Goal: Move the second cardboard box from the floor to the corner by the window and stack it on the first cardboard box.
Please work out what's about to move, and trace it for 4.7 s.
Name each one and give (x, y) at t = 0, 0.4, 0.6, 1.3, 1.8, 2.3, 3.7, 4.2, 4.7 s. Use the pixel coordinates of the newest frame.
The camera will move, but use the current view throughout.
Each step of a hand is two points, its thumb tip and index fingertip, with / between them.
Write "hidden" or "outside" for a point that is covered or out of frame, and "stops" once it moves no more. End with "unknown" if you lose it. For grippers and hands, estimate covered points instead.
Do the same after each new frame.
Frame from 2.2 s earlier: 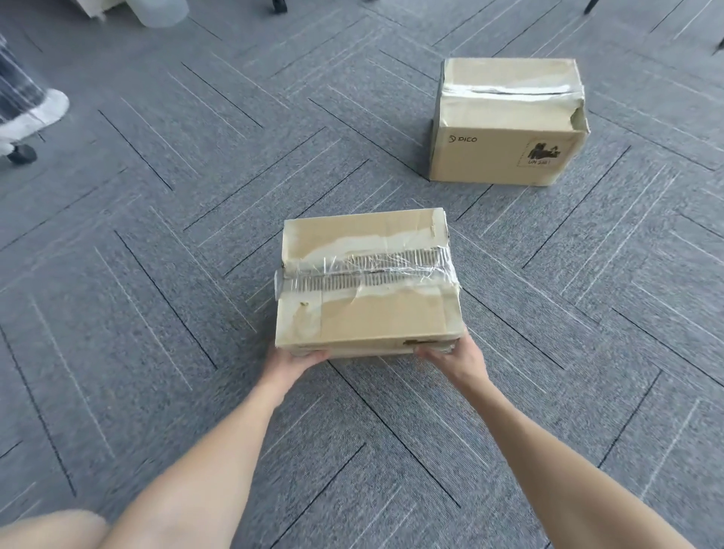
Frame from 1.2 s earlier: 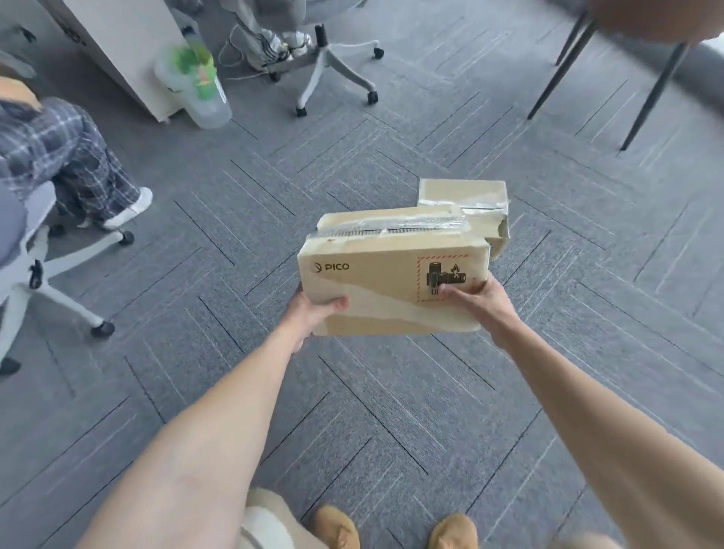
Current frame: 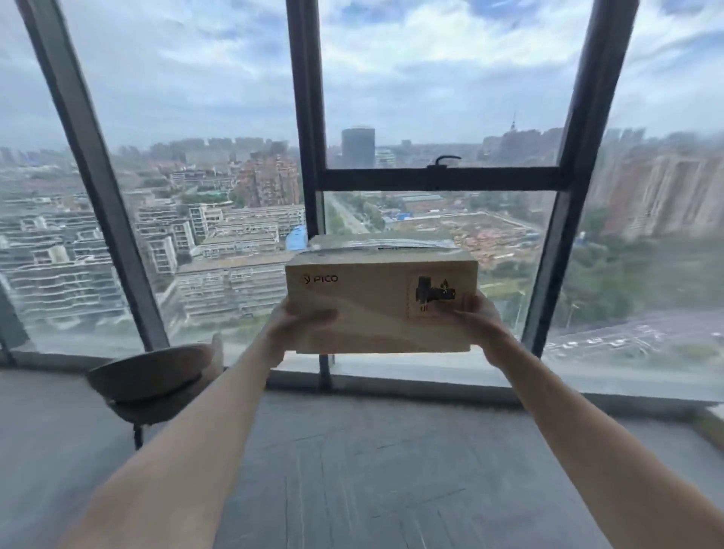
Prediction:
cardboard box with clear tape: (381, 297) (557, 245) (653, 240) outside outside outside outside outside outside
left hand: (338, 319)/(331, 301) (519, 251)/(508, 243) (613, 243)/(602, 235) (702, 220)/(693, 218) outside outside outside outside/(713, 404) outside/(716, 405)
right hand: (428, 307)/(435, 292) (599, 242)/(615, 234) (701, 239)/(718, 225) outside outside outside outside outside outside

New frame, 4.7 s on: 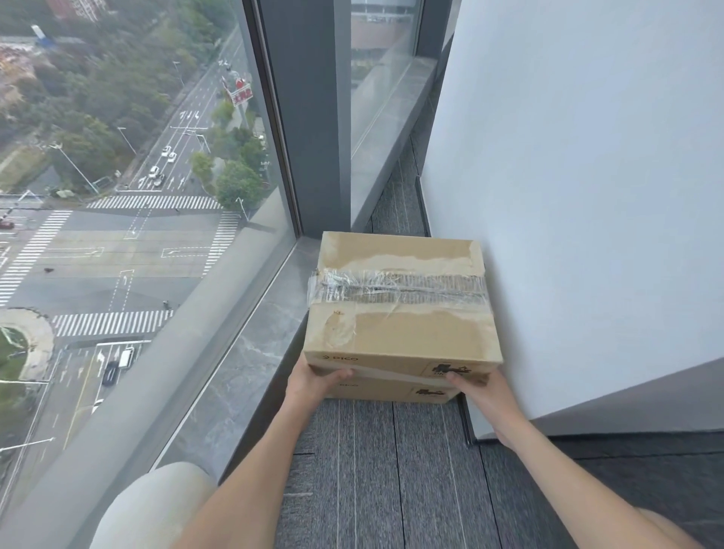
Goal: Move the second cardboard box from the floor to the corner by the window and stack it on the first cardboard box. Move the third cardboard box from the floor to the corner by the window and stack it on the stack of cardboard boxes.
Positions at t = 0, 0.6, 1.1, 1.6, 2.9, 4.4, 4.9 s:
left hand: (357, 371)/(328, 353) (332, 403)/(301, 377) (264, 456)/(248, 425) unknown
right hand: (443, 374)/(457, 374) (442, 383)/(474, 378) (426, 369)/(437, 389) unknown

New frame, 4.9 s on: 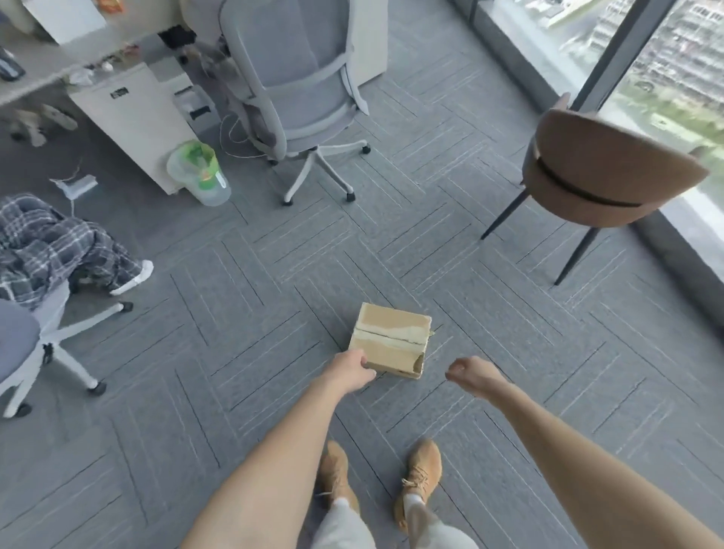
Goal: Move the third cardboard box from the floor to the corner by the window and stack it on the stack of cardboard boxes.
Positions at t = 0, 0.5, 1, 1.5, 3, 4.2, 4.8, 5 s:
cardboard box with torn corner: (391, 340) (391, 340) (391, 340) (389, 340) (434, 335) hidden hidden hidden
left hand: (372, 371)/(364, 362) (366, 367)/(363, 361) (370, 390)/(364, 384) (367, 364)/(353, 357) (404, 335)/(393, 319) unknown
right hand: (445, 374)/(449, 376) (418, 383)/(421, 386) (410, 393)/(417, 391) (403, 382)/(415, 370) (453, 357)/(470, 350) unknown

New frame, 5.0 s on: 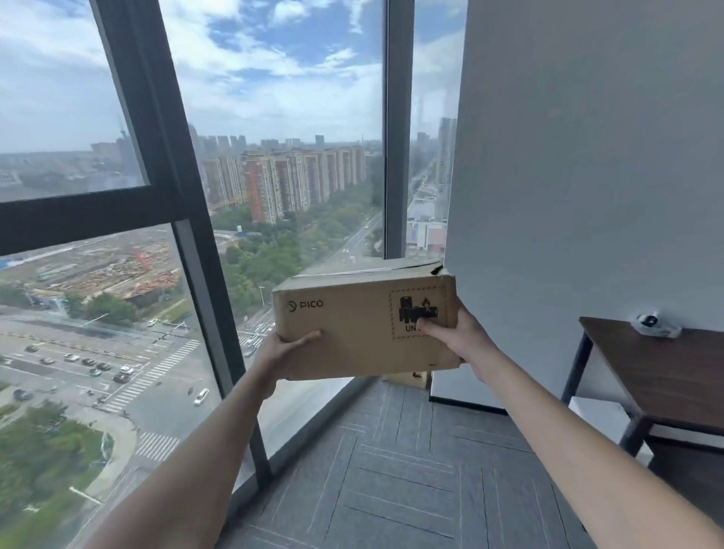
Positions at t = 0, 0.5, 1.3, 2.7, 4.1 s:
cardboard box with torn corner: (366, 320) (369, 239) (392, 223) (408, 314) (409, 318)
left hand: (321, 334)/(309, 328) (345, 252)/(339, 251) (379, 229)/(374, 234) (390, 323)/(388, 320) (391, 327)/(386, 322)
right hand: (413, 319)/(427, 299) (395, 252)/(407, 241) (408, 235)/(417, 232) (417, 329)/(424, 325) (416, 333)/(429, 333)

